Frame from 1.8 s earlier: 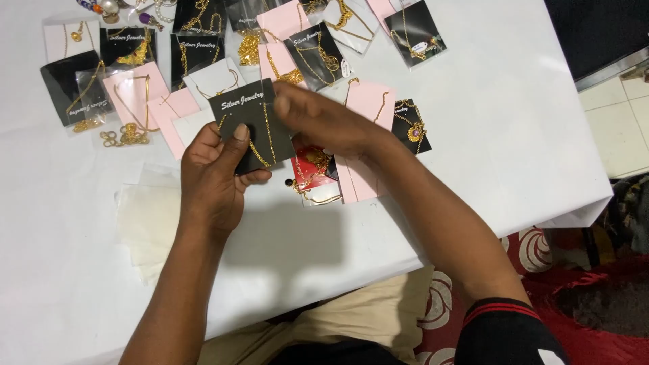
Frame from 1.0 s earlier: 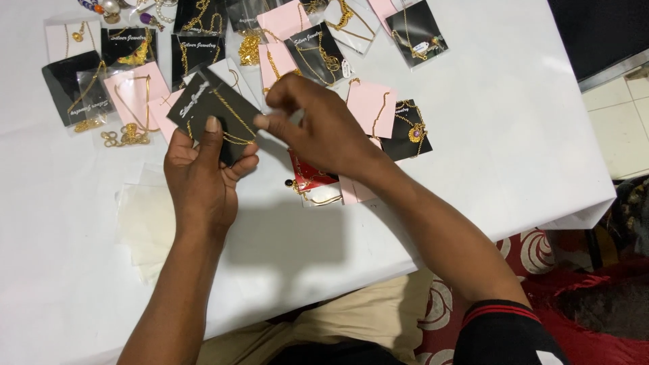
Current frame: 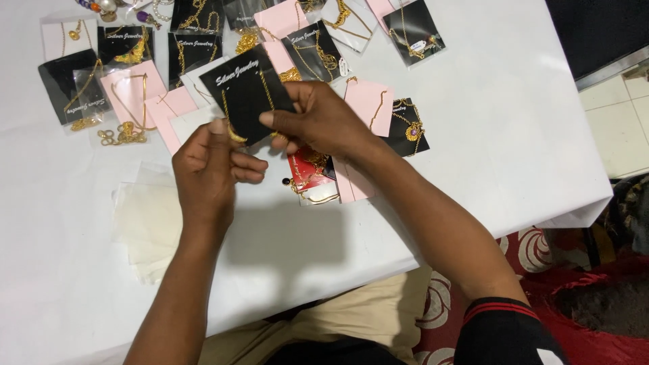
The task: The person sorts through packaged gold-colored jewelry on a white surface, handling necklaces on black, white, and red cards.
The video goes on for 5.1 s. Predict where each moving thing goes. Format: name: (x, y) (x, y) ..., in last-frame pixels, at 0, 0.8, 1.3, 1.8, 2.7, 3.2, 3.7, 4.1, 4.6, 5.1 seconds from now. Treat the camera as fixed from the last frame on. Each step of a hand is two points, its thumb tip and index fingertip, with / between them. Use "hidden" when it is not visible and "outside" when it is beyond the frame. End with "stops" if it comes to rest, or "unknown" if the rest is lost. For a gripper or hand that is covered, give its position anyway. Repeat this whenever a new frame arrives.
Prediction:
black necklace card with white back and gold chain: (248, 96) (303, 37) (315, 29) (312, 26) (284, 74) (286, 72) (287, 63) (277, 70) (294, 53) (278, 90)
clear plastic sleeve: hidden (170, 219) (160, 214) (151, 211) (256, 108) (265, 114) (208, 80) (257, 107) (227, 94) (172, 81)
left hand: (215, 123)/(243, 135) (178, 185)/(147, 164) (159, 220)/(138, 208) (115, 224)/(112, 204) (241, 105)/(254, 104) (250, 113)/(252, 117) (189, 92)/(194, 102) (256, 115)/(256, 109) (251, 113)/(250, 120) (202, 96)/(208, 99)
right hand: (259, 118)/(263, 119) (304, 56)/(303, 49) (314, 44)/(314, 39) (314, 44)/(312, 39) (288, 81)/(286, 93) (285, 81)/(299, 93) (284, 77)/(293, 87) (284, 89)/(281, 93) (296, 70)/(297, 80) (299, 97)/(282, 50)

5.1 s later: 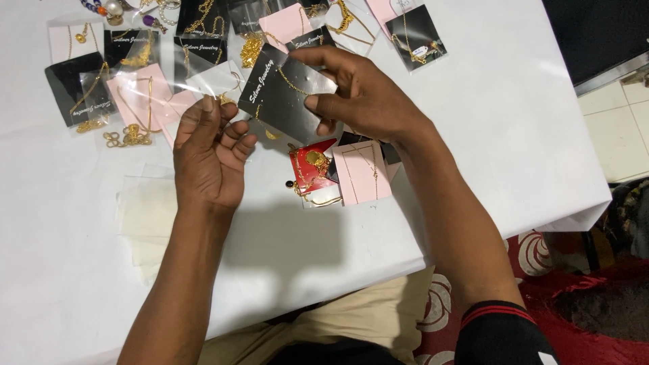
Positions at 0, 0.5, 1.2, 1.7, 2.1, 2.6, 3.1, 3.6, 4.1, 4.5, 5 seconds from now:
black necklace card with white back and gold chain: (285, 95) (272, 88) (272, 85) (269, 87) (273, 81) (261, 111) (275, 100) (289, 90) (291, 102) stops
clear plastic sleeve: (180, 86) (187, 112) (179, 115) (191, 125) (186, 119) (205, 100) (224, 92) (244, 93) (255, 106) stops
left hand: (210, 101)/(215, 103) (211, 99)/(219, 95) (207, 98)/(219, 101) (208, 98)/(221, 98) (208, 99)/(221, 97) (219, 101)/(235, 90) (240, 106)/(260, 107) (266, 115)/(277, 129) (275, 122)/(281, 128) (253, 117)/(258, 102) (251, 114)/(261, 106)
right hand: (306, 103)/(289, 56) (292, 99)/(283, 55) (292, 94)/(284, 49) (291, 98)/(283, 51) (293, 93)/(286, 47) (280, 119)/(261, 77) (293, 92)/(283, 68) (301, 75)/(297, 59) (304, 84)/(294, 69) stops

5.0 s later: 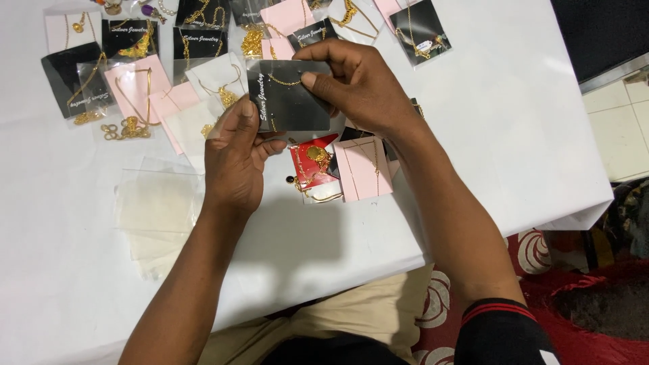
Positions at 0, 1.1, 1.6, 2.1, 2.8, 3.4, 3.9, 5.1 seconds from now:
black necklace card with white back and gold chain: (290, 96) (293, 75) (282, 98) (287, 101) (293, 157) (292, 163) (293, 171) (292, 154)
clear plastic sleeve: (259, 99) (266, 77) (257, 112) (282, 128) (286, 171) (285, 173) (288, 178) (285, 165)
left hand: (253, 107)/(263, 100) (240, 105)/(252, 88) (184, 88)/(242, 96) (251, 121)/(257, 107) (272, 149)/(283, 114) (273, 152)/(289, 112) (278, 158)/(297, 130) (272, 148)/(281, 115)
right hand: (304, 78)/(294, 62) (310, 62)/(307, 41) (308, 85)/(313, 92) (334, 81)/(317, 94) (303, 107)/(279, 105) (299, 79)/(275, 122) (306, 66)/(277, 116) (286, 108)/(299, 110)

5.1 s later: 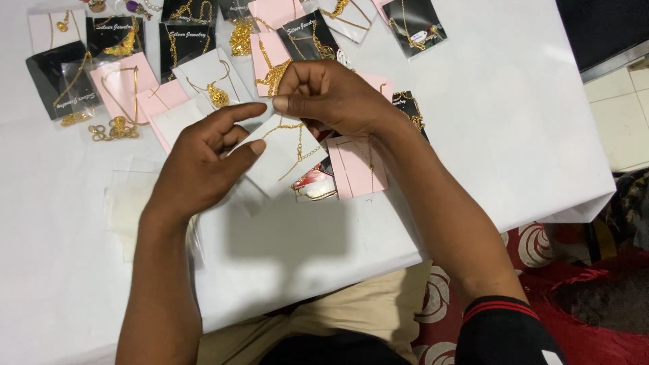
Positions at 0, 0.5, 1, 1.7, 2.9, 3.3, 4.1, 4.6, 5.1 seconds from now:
black necklace card with white back and gold chain: (281, 152) (288, 153) (278, 152) (285, 146) (244, 119) (264, 135) (238, 117) (239, 118) (263, 124)
clear plastic sleeve: (274, 163) (282, 162) (274, 160) (282, 154) (245, 134) (261, 144) (240, 132) (241, 134) (261, 137)
left hand: (261, 146)/(269, 112) (273, 144)/(275, 131) (263, 141)/(271, 108) (270, 141)/(267, 125) (216, 101)/(206, 81) (244, 114)/(241, 96) (210, 100)/(203, 80) (211, 101)/(202, 81) (249, 117)/(237, 83)
right hand: (273, 105)/(287, 106) (271, 105)/(271, 105) (268, 98)/(308, 116) (271, 126)/(271, 115) (282, 127)/(287, 134) (271, 105)/(279, 106) (283, 110)/(268, 92) (275, 105)/(280, 113) (276, 68)/(260, 73)

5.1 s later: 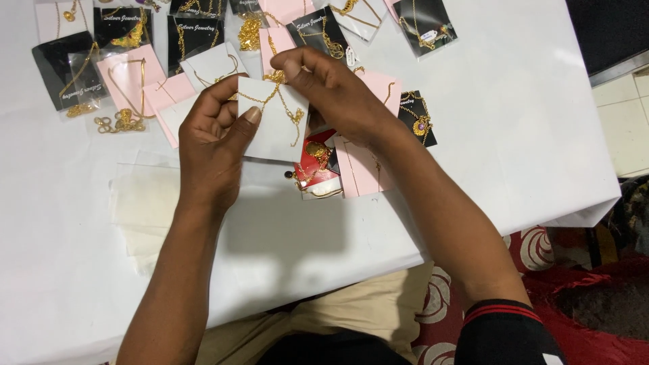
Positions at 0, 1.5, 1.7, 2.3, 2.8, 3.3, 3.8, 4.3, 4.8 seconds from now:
black necklace card with white back and gold chain: (272, 120) (267, 126) (269, 124) (275, 127) (275, 139) (283, 119) (283, 134) (287, 141) (284, 131)
clear plastic sleeve: (270, 133) (265, 136) (268, 135) (273, 138) (273, 147) (280, 129) (282, 138) (287, 143) (284, 132)
left hand: (258, 112)/(246, 78) (256, 114)/(247, 88) (260, 117)/(246, 88) (265, 116)/(255, 87) (266, 116)/(250, 86) (265, 114)/(267, 107) (264, 114)/(265, 105) (265, 116)/(234, 59) (261, 110)/(259, 107)
right hand: (287, 64)/(270, 68) (295, 131)/(281, 109) (284, 115)/(287, 106) (279, 101)/(270, 91) (281, 130)/(282, 112) (281, 98)/(268, 73) (272, 103)/(268, 105) (274, 99)/(261, 111) (276, 99)/(281, 107)

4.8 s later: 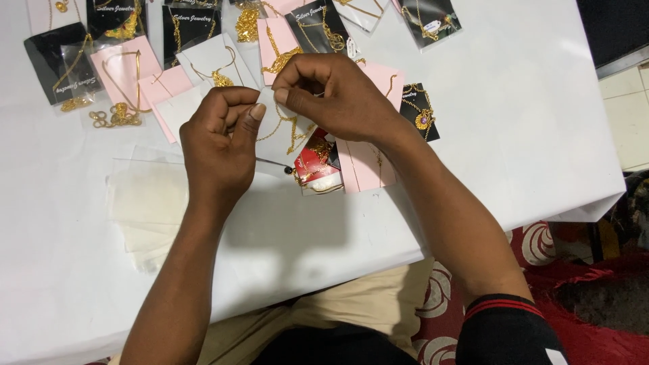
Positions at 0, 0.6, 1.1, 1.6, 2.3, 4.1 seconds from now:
black necklace card with white back and gold chain: (283, 127) (271, 128) (270, 123) (280, 110) (278, 117) (63, 135)
clear plastic sleeve: (283, 128) (271, 128) (270, 123) (280, 110) (278, 117) (63, 135)
left hand: (259, 105)/(257, 102) (246, 99)/(239, 92) (249, 102)/(237, 79) (261, 107)/(267, 102) (262, 105)/(264, 88) unknown
right hand: (274, 94)/(279, 101) (280, 98)/(268, 96) (283, 96)/(291, 97) (293, 87)/(297, 86) (285, 83)/(294, 88) (316, 153)/(316, 138)

